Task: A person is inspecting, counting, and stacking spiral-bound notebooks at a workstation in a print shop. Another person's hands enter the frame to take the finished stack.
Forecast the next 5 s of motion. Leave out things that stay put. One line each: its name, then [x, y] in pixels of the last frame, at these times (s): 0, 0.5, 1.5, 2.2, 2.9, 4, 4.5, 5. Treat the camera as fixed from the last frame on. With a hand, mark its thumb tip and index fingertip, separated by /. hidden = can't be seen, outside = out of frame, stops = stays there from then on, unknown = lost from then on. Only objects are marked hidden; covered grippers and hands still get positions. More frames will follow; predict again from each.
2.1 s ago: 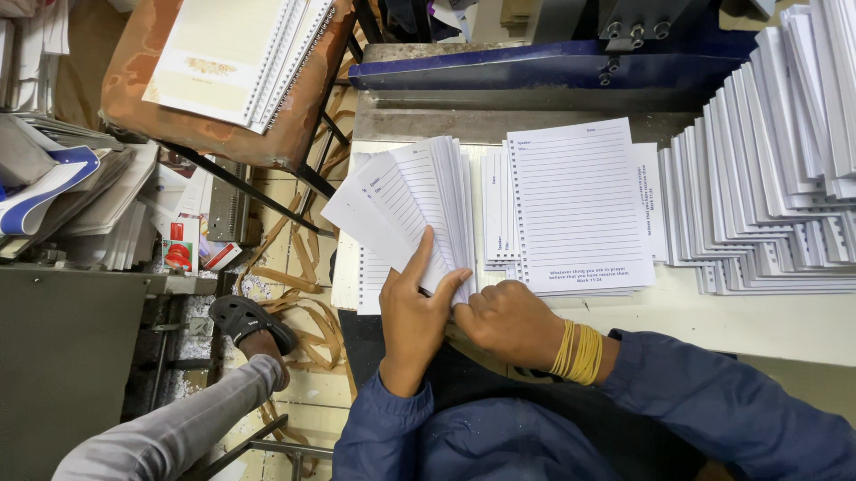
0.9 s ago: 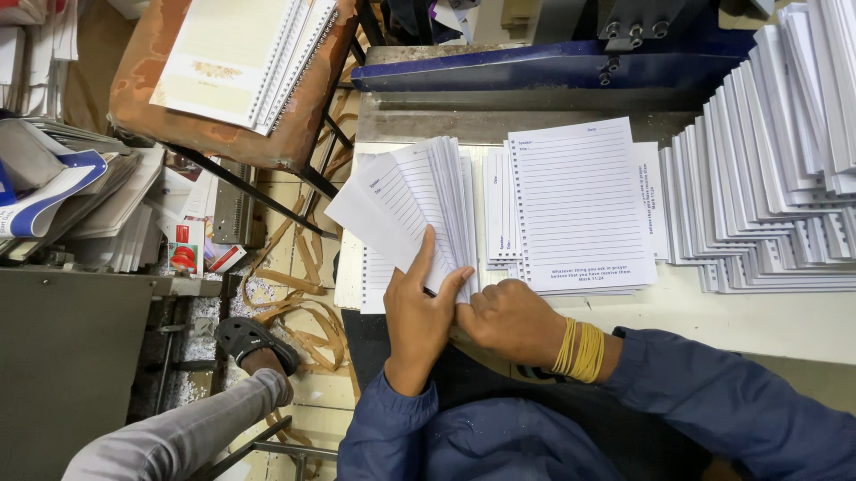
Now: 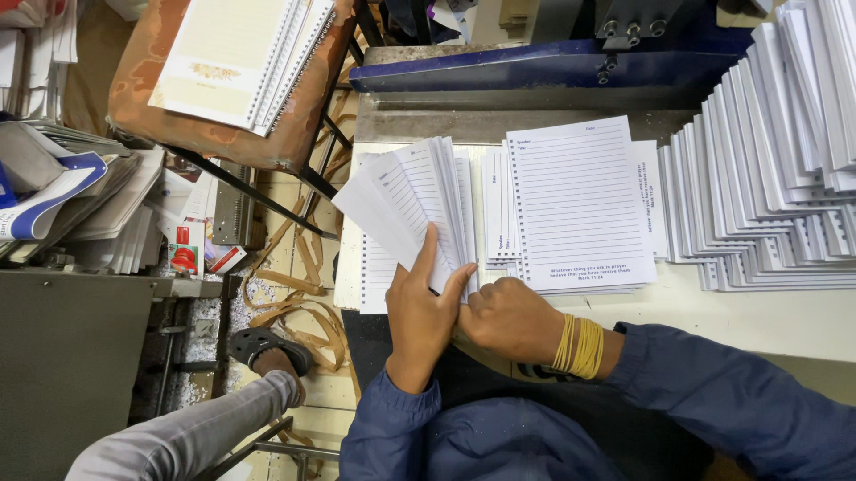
left hand: [470, 272]/[430, 233] [468, 276]/[427, 238] [443, 268]/[404, 220] [468, 276]/[428, 237] [468, 278]/[429, 241] [437, 278]/[437, 237] [472, 277]/[422, 235] [471, 276]/[422, 233]

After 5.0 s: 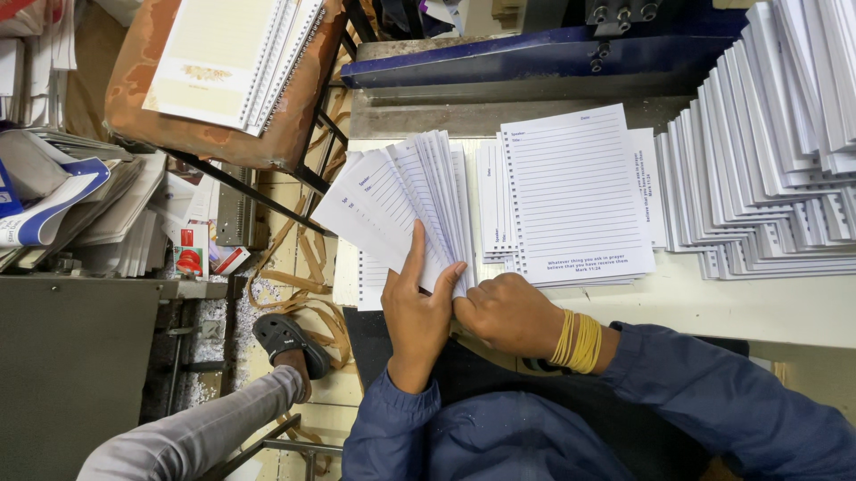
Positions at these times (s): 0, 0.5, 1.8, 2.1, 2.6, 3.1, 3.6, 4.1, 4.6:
bundle of lined, hole-punched notebook pages: [403, 215] [407, 214] [401, 214] [397, 217] [403, 214] [513, 297] [578, 304] [603, 340] [596, 306]
left hand: [466, 271]/[416, 230] [438, 269]/[391, 222] [463, 267]/[413, 227] [461, 265]/[412, 224] [450, 281]/[359, 234] [458, 333]/[460, 328] [530, 331]/[529, 303] [526, 330]/[540, 329] [526, 334]/[533, 319]
right hand: [459, 320]/[478, 323] [462, 319]/[481, 322] [457, 321]/[474, 323] [459, 324]/[474, 320] [435, 243]/[435, 228] [584, 324]/[561, 291] [613, 333]/[617, 299] [616, 341]/[616, 324] [620, 336]/[619, 357]

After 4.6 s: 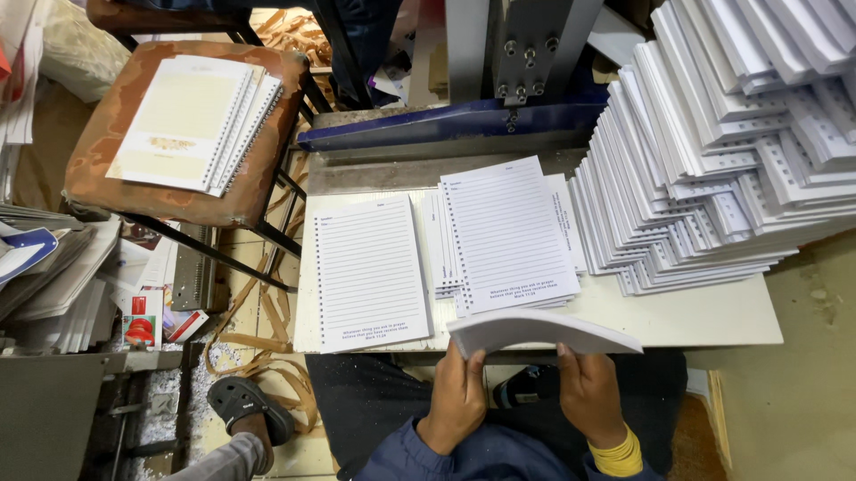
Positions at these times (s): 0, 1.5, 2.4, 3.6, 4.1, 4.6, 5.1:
bundle of lined, hole-punched notebook pages: [542, 330] [502, 226] stops
bundle of lined, hole-punched notebook pages: [370, 273] [370, 273] [370, 273] [365, 262] [355, 262] stops
left hand: [480, 360]/[486, 346] [433, 267]/[441, 243] [381, 296]/[393, 308] [407, 299]/[386, 305] [394, 300]/[386, 296] [404, 302]/[381, 302] [401, 302]/[379, 306]
right hand: [564, 355]/[567, 375] [572, 209]/[584, 182] [418, 338]/[443, 354] [419, 344]/[437, 354] stops

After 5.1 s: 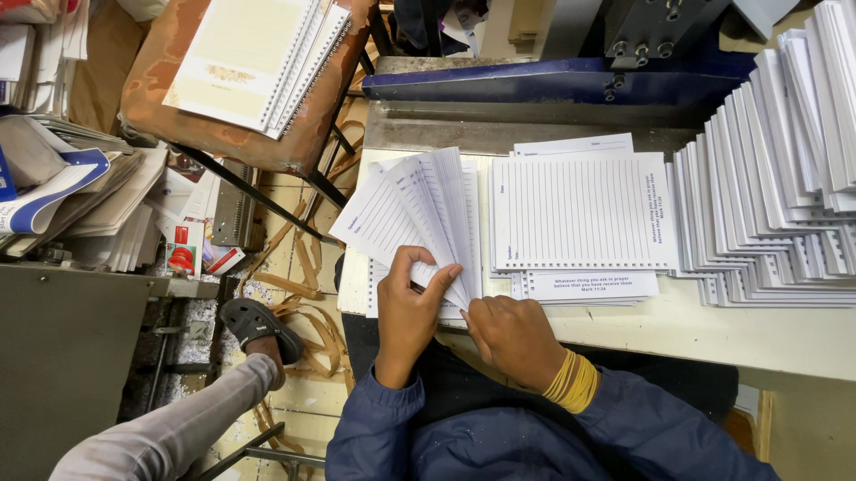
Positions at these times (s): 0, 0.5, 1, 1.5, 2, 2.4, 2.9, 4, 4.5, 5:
left hand: [457, 276]/[432, 276] [467, 279]/[439, 273] [464, 277]/[437, 270] [469, 283]/[427, 239] [468, 279]/[425, 240] [446, 276]/[429, 239] [466, 282]/[424, 243] [467, 279]/[428, 242] [436, 280]/[438, 246] [474, 287]/[432, 247]

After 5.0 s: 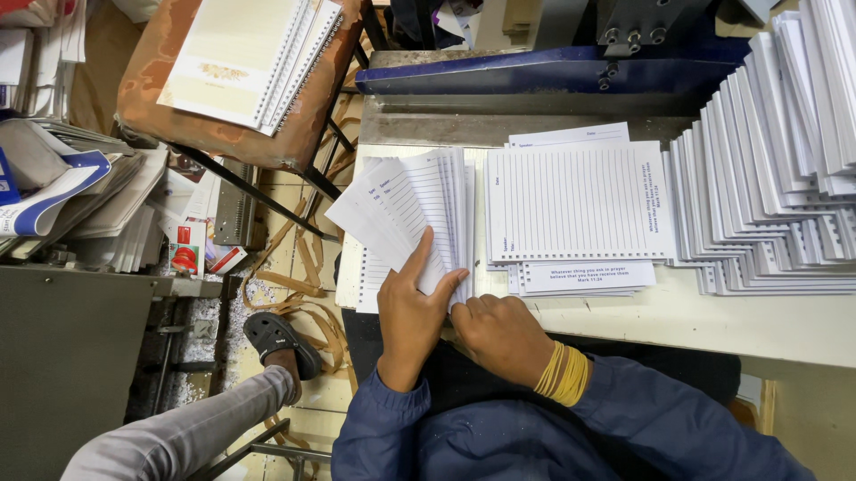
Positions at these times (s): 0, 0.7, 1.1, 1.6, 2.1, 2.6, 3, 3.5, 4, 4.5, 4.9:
bundle of lined, hole-punched notebook pages: [408, 223] [408, 223] [409, 222] [411, 220] [412, 221] [414, 223] [401, 226] [383, 236] [387, 237] [400, 229] [401, 227]
left hand: [469, 280]/[427, 242] [467, 278]/[428, 238] [471, 276]/[427, 236] [470, 278]/[428, 238] [469, 279]/[427, 236] [451, 272]/[426, 225] [428, 284]/[398, 226] [409, 283]/[416, 243] [401, 278]/[410, 240] [460, 269]/[411, 223] [462, 267]/[414, 221]
right hand: [454, 330]/[469, 329] [452, 329]/[470, 331] [456, 329]/[471, 333] [460, 331]/[472, 334] [461, 331]/[474, 335] [463, 335]/[478, 337] [448, 338]/[448, 286] [458, 319]/[482, 338] [463, 323]/[471, 336] stops

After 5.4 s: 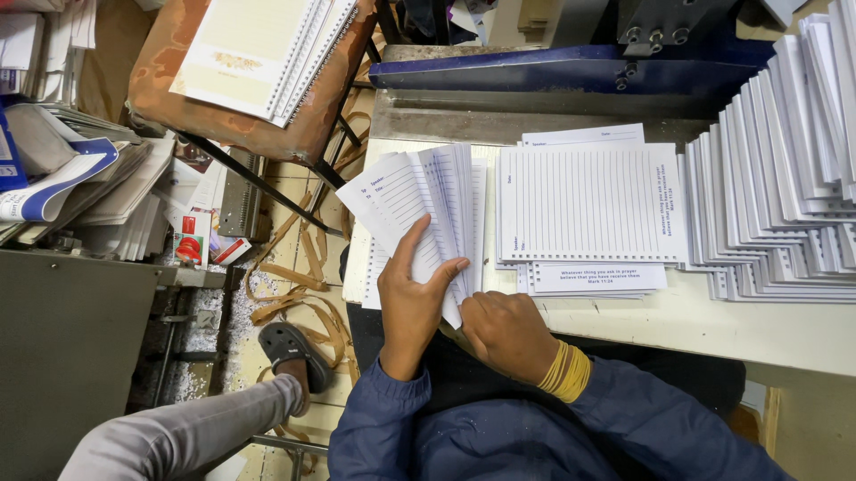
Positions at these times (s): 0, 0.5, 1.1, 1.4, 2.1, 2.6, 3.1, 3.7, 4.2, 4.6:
bundle of lined, hole-punched notebook pages: [413, 223] [417, 224] [416, 222] [419, 221] [417, 223] [416, 223] [407, 229] [423, 244] [619, 338] [623, 349]
left hand: [472, 263]/[425, 218] [476, 271]/[431, 226] [466, 271]/[426, 227] [433, 273]/[438, 236] [475, 271]/[431, 227] [473, 269]/[433, 226] [457, 274]/[418, 228] [378, 283]/[306, 241] [542, 336]/[556, 325] [534, 346]/[546, 334]
right hand: [460, 323]/[480, 333] [462, 323]/[477, 333] [461, 320]/[479, 333] [460, 322]/[478, 332] [458, 325]/[481, 335] [463, 323]/[480, 334] [470, 327]/[482, 336] [477, 267]/[451, 241] [616, 348]/[604, 325] [628, 348]/[611, 332]

